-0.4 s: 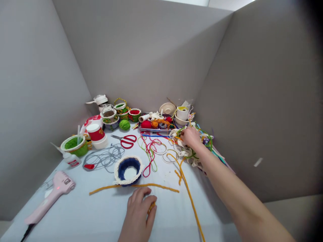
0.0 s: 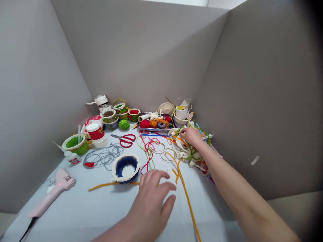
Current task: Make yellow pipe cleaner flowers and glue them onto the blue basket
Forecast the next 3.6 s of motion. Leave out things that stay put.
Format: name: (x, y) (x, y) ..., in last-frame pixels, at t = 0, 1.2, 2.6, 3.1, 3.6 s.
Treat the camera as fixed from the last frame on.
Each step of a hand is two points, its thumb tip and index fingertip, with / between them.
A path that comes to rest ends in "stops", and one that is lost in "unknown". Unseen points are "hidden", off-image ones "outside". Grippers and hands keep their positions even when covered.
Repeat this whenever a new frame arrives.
green pipe cleaner: hidden hidden outside (172, 225) (173, 222)
left hand: (170, 194)/(176, 190) (186, 130)/(184, 127) unknown

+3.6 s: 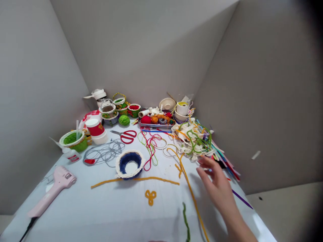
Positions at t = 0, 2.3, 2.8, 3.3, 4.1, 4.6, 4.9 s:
green pipe cleaner: (186, 222) (186, 222) (179, 211) (173, 197) (178, 202) (167, 173) (167, 173)
short green pipe cleaner piece: hidden hidden hidden hidden hidden (172, 218) (169, 204)
red-handled scissors: (125, 136) (134, 135) (153, 166) outside (188, 239) (190, 235) (207, 201)
right hand: (198, 167)/(201, 157) (134, 136)/(135, 133) unknown

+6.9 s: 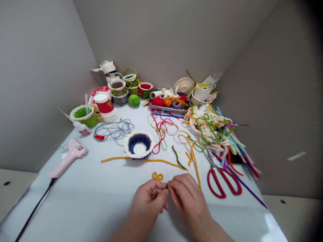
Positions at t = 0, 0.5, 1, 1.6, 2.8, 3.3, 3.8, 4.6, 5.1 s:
short green pipe cleaner piece: (167, 186) (166, 185) (168, 189) hidden (167, 197) (168, 191) (170, 194) (170, 190) (169, 188)
left hand: (169, 191)/(167, 192) (167, 184)/(164, 189) (169, 190)/(168, 191) (168, 193)/(166, 199) (165, 200)/(164, 200) (167, 194)/(166, 195) (172, 192)/(169, 198) (161, 208)/(164, 209) (170, 189)/(167, 192)
right hand: (173, 189)/(168, 189) (168, 185)/(168, 186) (172, 190)/(169, 194) (171, 191)/(170, 198) (172, 193)/(172, 202) (173, 190)/(171, 196) (172, 191)/(174, 196) (172, 202)/(171, 209) (173, 185)/(172, 185)

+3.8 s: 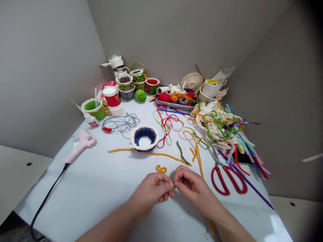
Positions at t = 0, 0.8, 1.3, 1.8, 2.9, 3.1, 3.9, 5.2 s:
short green pipe cleaner piece: (174, 185) (173, 181) (172, 179) (173, 183) (173, 180) (173, 181) (168, 176) hidden
left hand: (176, 183)/(172, 189) (164, 197)/(167, 198) (173, 180)/(170, 183) (172, 188)/(171, 192) (173, 182)/(172, 188) (174, 185)/(172, 189) (169, 179)/(169, 185) (172, 195)/(169, 201)
right hand: (175, 183)/(177, 187) (174, 193)/(174, 199) (177, 176)/(175, 176) (177, 180)/(179, 187) (173, 179)/(174, 182) (175, 180)/(177, 184) (176, 177)/(173, 175) (175, 190)/(172, 195)

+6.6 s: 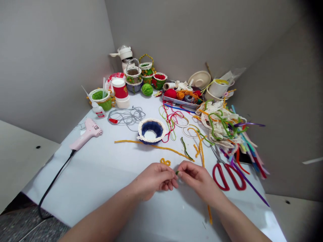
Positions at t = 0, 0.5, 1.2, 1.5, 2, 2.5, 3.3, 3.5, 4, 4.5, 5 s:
short green pipe cleaner piece: (177, 173) (176, 184) (171, 166) (170, 165) (166, 163) (165, 163) hidden hidden hidden (166, 163) (166, 163)
long yellow pipe cleaner: (203, 165) (203, 165) (203, 165) (203, 165) (203, 165) (203, 165) (203, 165) (203, 165) (203, 165) (203, 165) (214, 185)
left hand: (177, 176)/(178, 180) (175, 187)/(176, 193) (171, 168)/(169, 171) (169, 167)/(167, 169) (156, 156)/(158, 160) (158, 158)/(159, 158) (160, 169)/(166, 163) (161, 170)/(166, 166) (165, 163)/(166, 167) (161, 159)/(164, 159) (159, 160)/(162, 160)
right hand: (177, 172)/(178, 177) (181, 185)/(180, 191) (172, 166)/(172, 173) (174, 168)/(170, 165) (169, 166)/(167, 166) (169, 166)/(166, 163) (187, 160)/(183, 158) (203, 154)/(199, 154) (203, 153)/(199, 153) (202, 154)/(199, 155) (192, 168)/(198, 173)

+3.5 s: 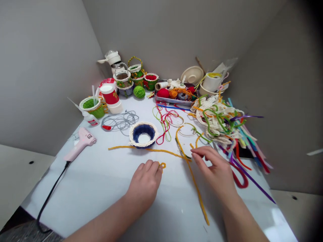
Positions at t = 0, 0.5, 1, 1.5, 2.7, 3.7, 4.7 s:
long yellow pipe cleaner: (192, 173) (192, 173) (192, 173) (197, 181) (188, 195) (193, 189) (196, 186)
left hand: (156, 174)/(162, 169) (160, 166)/(162, 169) (155, 162)/(158, 162) (153, 163)/(157, 163) (149, 163)/(160, 166) (144, 165)/(144, 164) (136, 164)/(146, 165)
right hand: (196, 154)/(192, 154) (198, 152)/(195, 153) (197, 154)/(194, 155) (189, 169)/(195, 174) (206, 194)/(214, 208) (213, 191)/(210, 202) (225, 193)/(216, 193)

